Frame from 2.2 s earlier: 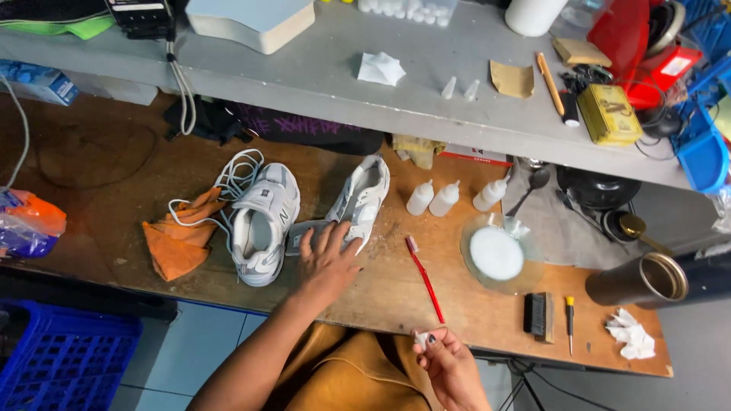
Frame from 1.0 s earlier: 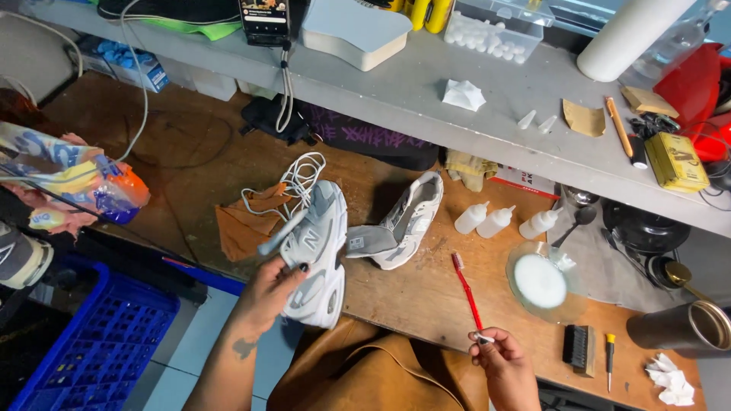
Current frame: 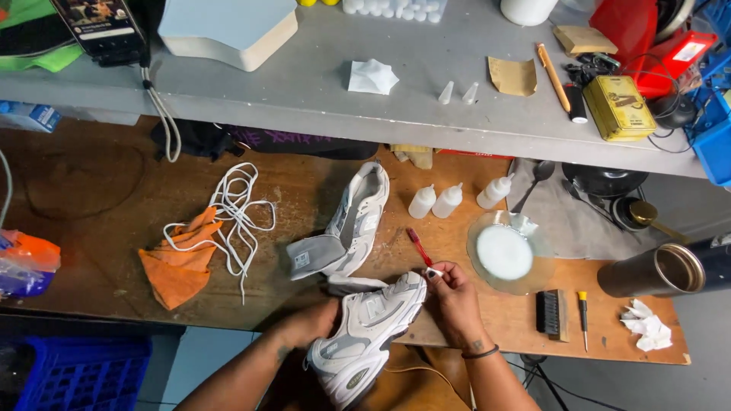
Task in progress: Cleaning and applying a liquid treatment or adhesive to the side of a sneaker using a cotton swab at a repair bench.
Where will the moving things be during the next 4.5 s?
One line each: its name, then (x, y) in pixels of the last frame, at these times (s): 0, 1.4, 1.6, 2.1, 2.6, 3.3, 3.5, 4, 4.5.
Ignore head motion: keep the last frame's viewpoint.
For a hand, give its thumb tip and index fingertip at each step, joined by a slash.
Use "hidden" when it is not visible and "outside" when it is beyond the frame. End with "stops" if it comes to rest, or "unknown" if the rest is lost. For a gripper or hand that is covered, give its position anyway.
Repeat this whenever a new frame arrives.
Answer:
grey and white sneaker: (365, 337) (373, 348) (374, 357) (362, 357) (361, 365) (363, 372) (362, 370) (362, 363) (352, 367)
small white cotton wad: (433, 273) (406, 368) (393, 389) (399, 382) (377, 389) (381, 368) (402, 347) (380, 373) (382, 362)
left hand: (343, 338)/(363, 311) (354, 360)/(372, 340) (355, 377)/(369, 351) (344, 378)/(364, 333) (360, 388)/(365, 348) (363, 390)/(366, 357) (371, 386)/(373, 354) (377, 389)/(382, 348) (344, 391)/(358, 353)
right hand: (429, 275)/(432, 269) (408, 378)/(406, 375) (395, 393)/(395, 389) (400, 385)/(399, 386) (380, 394)/(376, 393) (390, 377)/(383, 375) (414, 346)/(408, 344) (390, 365)/(385, 368) (385, 367)/(381, 367)

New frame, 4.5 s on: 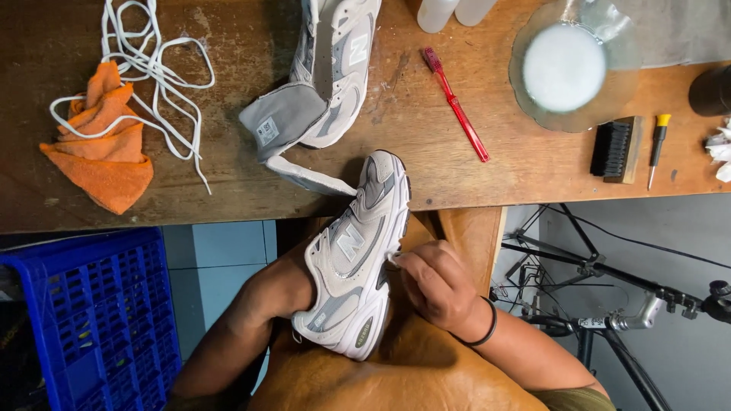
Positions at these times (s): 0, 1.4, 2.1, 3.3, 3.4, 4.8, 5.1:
grey and white sneaker: (358, 253) (354, 251) (355, 251) (360, 260) (360, 254) (354, 260) (343, 259)
small white cotton wad: (393, 258) (379, 272) (378, 275) (400, 241) (408, 214) (395, 238) (405, 248)
left hand: (352, 278)/(363, 237) (321, 278)/(330, 246) (325, 281)/(333, 248) (332, 278)/(342, 241) (332, 278)/(342, 241) (367, 287)/(380, 227) (350, 269)/(371, 221)
right hand: (398, 264)/(393, 263) (395, 266)/(385, 266) (391, 274)/(381, 276) (408, 241)/(401, 242) (416, 223)/(410, 224) (406, 250)/(397, 244) (427, 250)/(410, 246)

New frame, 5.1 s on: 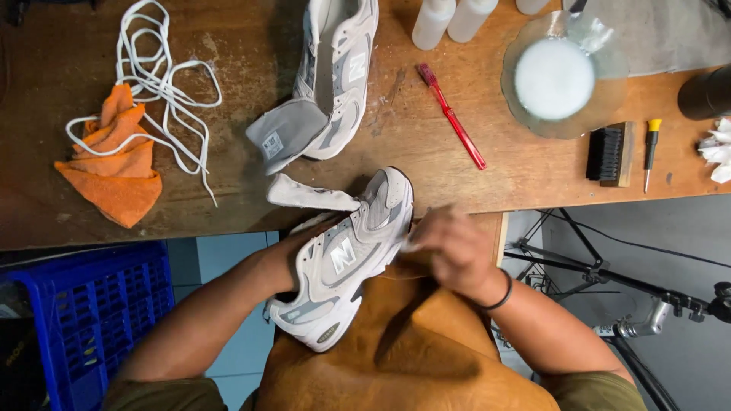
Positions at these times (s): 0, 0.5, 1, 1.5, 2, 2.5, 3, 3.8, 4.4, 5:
grey and white sneaker: (346, 258) (346, 270) (337, 263) (333, 264) (326, 264) (331, 264) (347, 268) (394, 177) (401, 153) (402, 165)
small white cotton wad: (408, 244) (387, 260) (387, 233) (393, 187) (385, 180) (390, 212) (405, 226) (418, 218) (414, 221) (449, 212)
left hand: (354, 268)/(374, 220) (353, 258)/(376, 241) (356, 254)/(366, 252) (348, 267)/(360, 240) (347, 251)/(358, 231) (343, 259)/(357, 245) (358, 267)/(361, 257) (370, 215)/(368, 207) (372, 195)/(361, 193) (394, 258)/(372, 225)
right hand: (429, 246)/(412, 243) (401, 260)/(390, 257) (400, 237)/(392, 237) (401, 184)/(393, 191) (391, 175)/(385, 185) (399, 219)/(393, 223) (412, 232)/(403, 234) (426, 222)/(417, 227) (429, 216)/(417, 222) (455, 206)/(452, 214)

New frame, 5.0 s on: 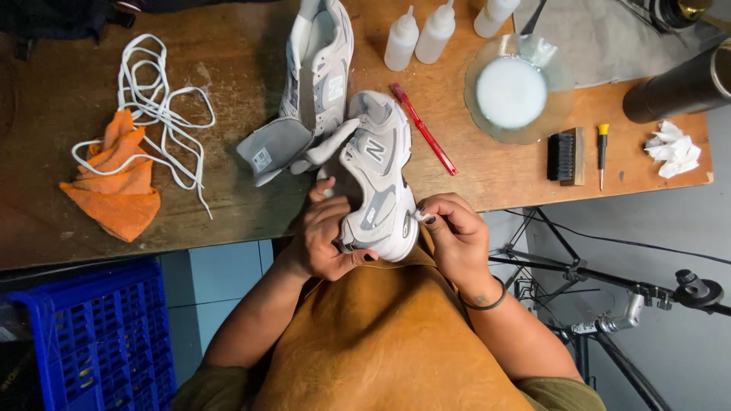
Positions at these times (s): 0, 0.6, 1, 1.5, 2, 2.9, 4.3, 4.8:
grey and white sneaker: (378, 177) (393, 174) (377, 183) (364, 185) (362, 182) (319, 189) (324, 188) (304, 186)
small white cotton wad: (421, 216) (433, 223) (421, 227) (399, 241) (396, 242) hidden (484, 84) (470, 101)
translucent squeeze bottle: (435, 34) (435, 34) (435, 34) (435, 34) (435, 34) (434, 39) (446, 146) (444, 168)
left hand: (376, 260)/(355, 232) (379, 166)/(350, 184) (350, 204)/(341, 203) (331, 208)/(326, 198) (330, 201)/(329, 195) (274, 198)/(286, 195) (276, 191)/(266, 182) (278, 212)/(280, 177)
right hand: (427, 210)/(425, 218) (467, 206)/(437, 218) (449, 209)/(421, 221) (431, 251)/(406, 235) (424, 253)/(401, 236) (460, 2)/outside (485, 84)/(497, 88) (471, 101)/(479, 100)

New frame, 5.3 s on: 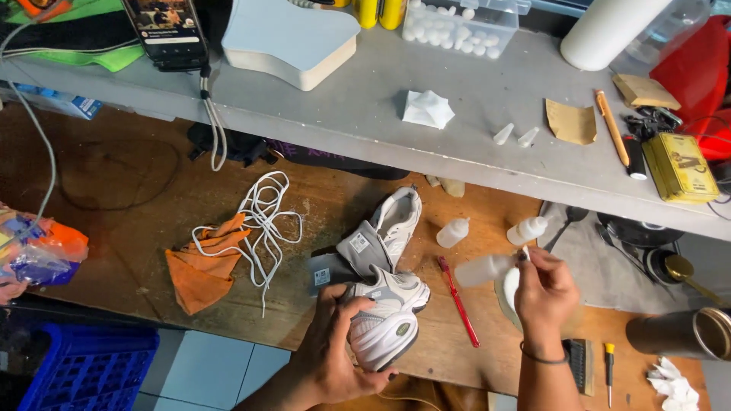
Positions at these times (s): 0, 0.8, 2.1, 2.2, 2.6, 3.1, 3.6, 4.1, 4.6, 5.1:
grey and white sneaker: (386, 317) (410, 320) (388, 342) (387, 341) (386, 343) (380, 340) (379, 342) (388, 343) (395, 340) (421, 333)
small white cotton wad: (525, 252) (454, 345) (421, 368) (419, 380) (420, 362) (416, 361) (434, 344) (417, 381) (423, 391) (454, 374)
translucent squeeze bottle: (482, 269) (490, 233) stops
left hand: (391, 373)/(370, 304) (413, 377)/(399, 328) outside/(375, 376) outside/(373, 374) outside/(368, 378) outside/(358, 375) outside/(357, 374) outside/(371, 373) outside/(386, 369) (434, 404)/(426, 352)
right hand: (525, 260)/(528, 261) (463, 342)/(460, 337) (440, 405)/(419, 384) (440, 407)/(418, 383) (438, 410)/(417, 379) (433, 385)/(414, 372) (445, 351)/(430, 348) (444, 390)/(418, 375) (452, 404)/(425, 388) outside/(453, 396)

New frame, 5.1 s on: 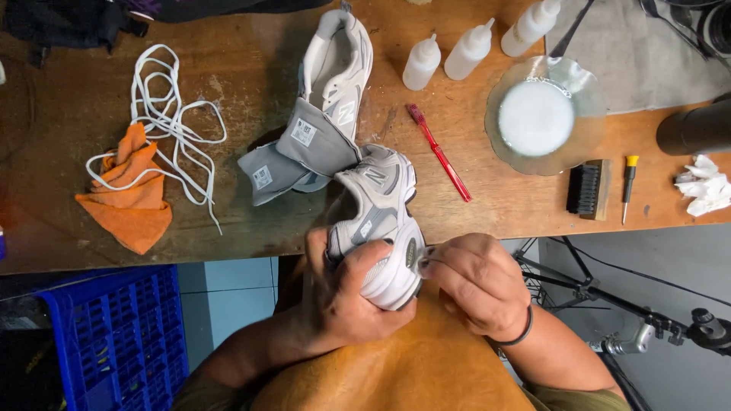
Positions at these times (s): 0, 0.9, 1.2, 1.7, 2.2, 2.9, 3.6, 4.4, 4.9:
grey and white sneaker: (377, 225) (403, 206) (399, 208) (394, 208) (391, 211) (401, 218) (398, 217) (396, 225) (394, 225)
small white cotton wad: (421, 264) (447, 244) (427, 274) (458, 231) (436, 254) hidden hidden (443, 252) (427, 246)
left hand: (406, 294)/(382, 249) (433, 262)/(416, 209) (426, 267)/(409, 209) (417, 264)/(396, 212) (416, 270)/(394, 216) (430, 276)/(416, 226) (425, 290)/(417, 239) (418, 285)/(402, 245) (413, 287)/(394, 245)
right hand: (446, 315)/(423, 287) (463, 278)/(447, 255) (450, 290)/(432, 272) (486, 225)/(462, 231) (458, 264)/(436, 259) (461, 288)/(436, 271) (464, 306)/(422, 275) (470, 290)/(442, 274) (448, 258)/(423, 261)

